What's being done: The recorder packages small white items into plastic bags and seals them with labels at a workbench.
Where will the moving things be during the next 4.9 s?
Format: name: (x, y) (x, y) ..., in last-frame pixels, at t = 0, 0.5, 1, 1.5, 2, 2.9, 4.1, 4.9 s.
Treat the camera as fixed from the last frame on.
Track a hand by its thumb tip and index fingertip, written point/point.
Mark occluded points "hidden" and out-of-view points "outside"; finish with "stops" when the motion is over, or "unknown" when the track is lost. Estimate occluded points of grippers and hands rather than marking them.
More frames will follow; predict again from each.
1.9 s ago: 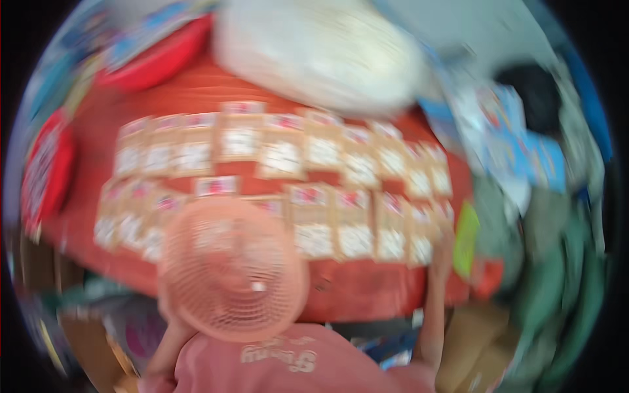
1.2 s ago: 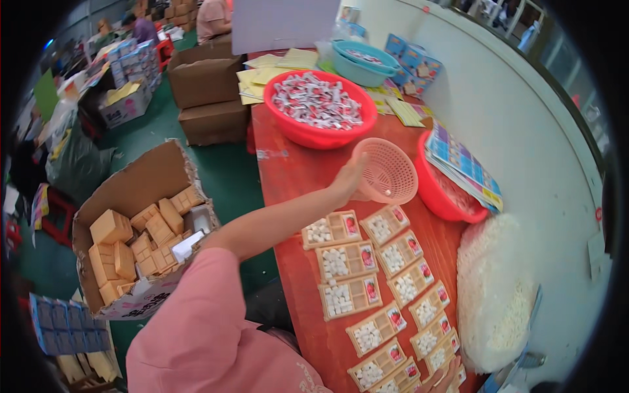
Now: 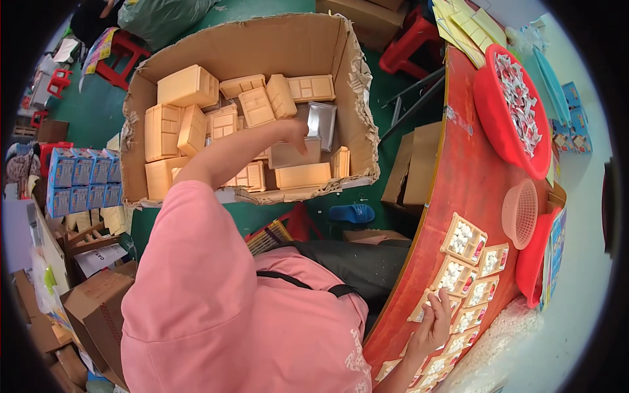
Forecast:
stack of clear plastic lids: (296, 152) (326, 120) (327, 104) (359, 186) (416, 253) (467, 218) (442, 240) (437, 258)
tan candy tray: (464, 239) (464, 239) (464, 239) (464, 239) (464, 239) (464, 239) (465, 240) (460, 223)
clear plastic lid: hidden hidden hidden hidden hidden (470, 251) (466, 239) (460, 222)
left hand: (303, 155)/(298, 140) (329, 111)/(313, 93) (324, 106)/(321, 94) (360, 145)/(381, 138) (425, 253)/(432, 219) (461, 240)/(478, 184) (428, 254)/(465, 222) (465, 253)/(462, 233)
right hand: (431, 305)/(432, 296) (387, 227)/(390, 215) (377, 250)/(376, 242) (350, 225)/(363, 212) (390, 282)/(406, 268) (474, 269)/(471, 266) (457, 247)/(474, 233) (447, 267)/(448, 259)

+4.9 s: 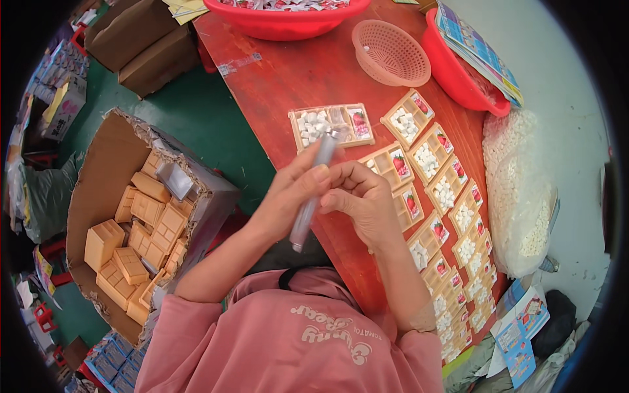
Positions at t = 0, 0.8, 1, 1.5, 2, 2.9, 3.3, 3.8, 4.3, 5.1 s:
stack of clear plastic lids: (313, 192) (337, 210) (343, 184) (352, 206) (350, 206) (348, 204) (347, 203) (348, 201) (346, 208) (339, 210)
tan candy tray: (387, 166) (387, 166) (387, 166) (387, 166) (387, 166) (387, 166) (387, 166) (387, 166) (379, 175) (369, 164)
clear plastic lid: hidden hidden (361, 200) (383, 170) (386, 170) (385, 168) (384, 168) (384, 168) (378, 173) (368, 163)
left hand: (322, 165)/(327, 139) (347, 192)/(363, 176) (360, 201)/(333, 134) (347, 226)/(363, 172) (344, 224)/(358, 171) (341, 224)/(356, 171) (341, 224)/(356, 169) (342, 223)/(354, 167) (336, 229)/(360, 173) (334, 228)/(347, 177)
right hand: (326, 192)/(327, 181) (346, 206)/(344, 199) (379, 200)/(372, 199) (408, 188)/(402, 193) (389, 199)/(396, 197) (374, 208)/(379, 204) (380, 203)/(383, 202) (380, 194)/(384, 191) (385, 174)/(393, 146) (368, 180)/(386, 153)

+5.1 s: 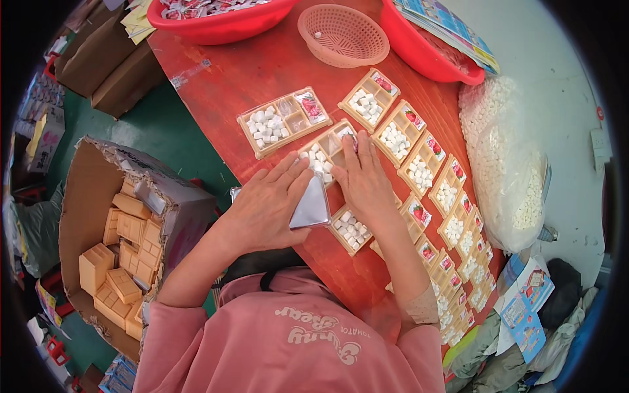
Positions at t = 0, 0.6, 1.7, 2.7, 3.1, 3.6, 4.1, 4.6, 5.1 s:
stack of clear plastic lids: (303, 204) (292, 195) (322, 213) (342, 273) (329, 266) (332, 276) (326, 276) (310, 250) (331, 247)
tan candy tray: (329, 152) (311, 139) stops
tan candy tray: (356, 225) (356, 225) (356, 225) (373, 214) (371, 217) (370, 219) (366, 220) (325, 171) (336, 163)
clear plastic lid: (329, 151) (311, 138) stops
clear plastic lid: hidden hidden (372, 219) (373, 213) (372, 218) (371, 219) (367, 219) (325, 170) (336, 162)
left hand: (301, 224)/(306, 169) (298, 222)/(287, 158) (338, 238)/(325, 167) (334, 288)/(359, 241) (321, 285)/(336, 235) (327, 295)/(350, 253) (320, 294)/(344, 252) (312, 279)/(319, 214) (331, 198)/(353, 203)
right hand: (333, 169)/(349, 138) (341, 185)/(346, 161) (400, 227)/(395, 227) (373, 245)/(378, 199) (374, 249)/(377, 199) (381, 243)/(373, 203) (377, 246)/(367, 206) (341, 190)/(333, 154) (384, 207)/(390, 196)

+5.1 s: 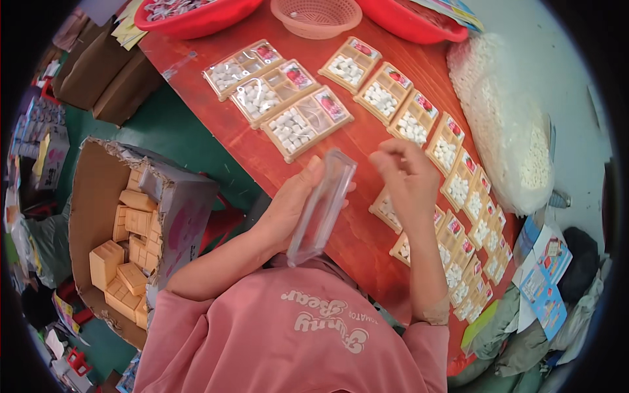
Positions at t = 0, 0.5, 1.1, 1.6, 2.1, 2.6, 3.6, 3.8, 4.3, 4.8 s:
stack of clear plastic lids: (321, 207) (346, 213) (356, 194) (370, 230) (354, 234) (325, 238) (384, 244) (401, 249) (400, 249) (390, 256)
tan candy tray: (391, 206) (391, 206) (391, 206) (391, 206) (400, 195) (360, 172) (339, 150) stops
tan candy tray: (408, 246) (408, 246) (408, 246) (408, 246) (408, 246) (408, 246) (408, 246) (408, 246) (408, 246) (421, 233)
clear plastic lid: hidden hidden (400, 204) (409, 193) (397, 194) (359, 172) (339, 149) stops
left hand: (312, 152)/(342, 162) (336, 171)/(364, 190) (382, 199)/(361, 144) (367, 249)/(395, 207) (349, 252)/(380, 207) (322, 256)/(350, 211) (392, 238)/(401, 208) (414, 254)/(415, 208) (396, 275)/(419, 217) (381, 272)/(415, 236)
right hand: (373, 161)/(378, 149) (337, 225)/(337, 223) (423, 213)/(420, 211) (432, 196)/(434, 198) (390, 192)/(409, 160) (362, 156)/(388, 133) (375, 255)/(370, 249) (395, 258)/(396, 253) (443, 231)/(435, 236) (415, 254)/(431, 235)

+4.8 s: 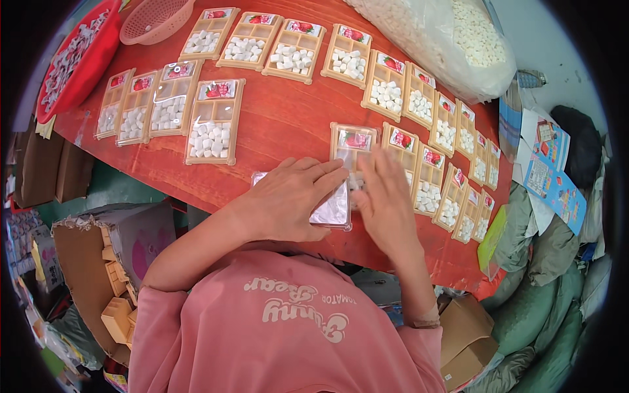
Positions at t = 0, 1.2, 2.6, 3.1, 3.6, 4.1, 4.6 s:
stack of clear plastic lids: (322, 203) (278, 183) (379, 198) (374, 197) (314, 152) (387, 192) (407, 204)
tan candy tray: (353, 162) (266, 131) stops
tan candy tray: (399, 157) (399, 157) (399, 157) (393, 161) (326, 149) stops
clear plastic lid: (353, 161) (266, 130) stops
clear plastic lid: hidden hidden (401, 163) (393, 160) (327, 148) stops
left hand: (322, 225)/(342, 170) (258, 166)/(292, 124) (376, 222)/(394, 168) (364, 224)/(384, 167) (288, 106)/(326, 98) (392, 163)/(411, 165) (426, 198)/(421, 162)
right hand: (359, 189)/(369, 159) (294, 213)/(294, 188) (424, 164)/(423, 167) (386, 184)/(399, 160) (331, 171)/(343, 143) (377, 210)/(382, 201) (405, 213)/(403, 206)

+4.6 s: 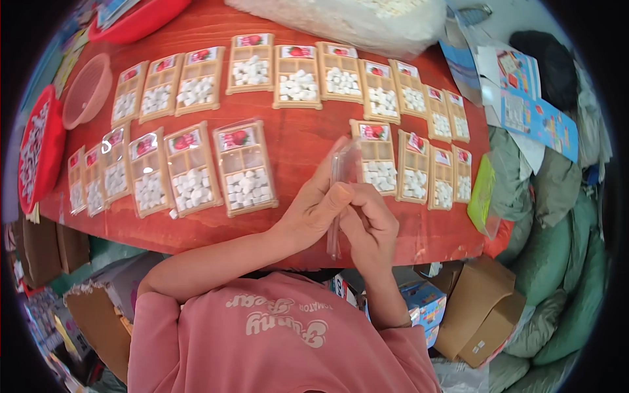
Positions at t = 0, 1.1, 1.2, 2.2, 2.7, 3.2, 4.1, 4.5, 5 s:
stack of clear plastic lids: (340, 196) (332, 165) (324, 159) (346, 182) (350, 191) (351, 202) (330, 159) (354, 183) (354, 183)
tan candy tray: (375, 157) (371, 162) (366, 163) (300, 160) stops
tan candy tray: (413, 167) (413, 167) (413, 167) (404, 170) (383, 177) (383, 177) (383, 177) (383, 177) (376, 189)
clear plastic lid: hidden (372, 161) (368, 161) (300, 159) stops
clear plastic lid: hidden hidden hidden hidden hidden hidden (392, 181) (375, 183) (367, 187)
left hand: (346, 186)/(350, 144) (363, 153)/(349, 118) (347, 138)/(341, 113) (341, 150)/(358, 135) (344, 158)/(360, 145) (339, 183)/(374, 156) (364, 140)/(340, 104) (390, 155)/(375, 148) (381, 151)/(373, 143)
right hand: (344, 206)/(339, 198) (371, 176)/(384, 152) (365, 177)/(379, 153) (400, 172)/(410, 153) (366, 207)/(369, 192) (347, 216)/(345, 208) (422, 170)/(409, 174) (400, 168)/(393, 176) (359, 193)/(380, 162)

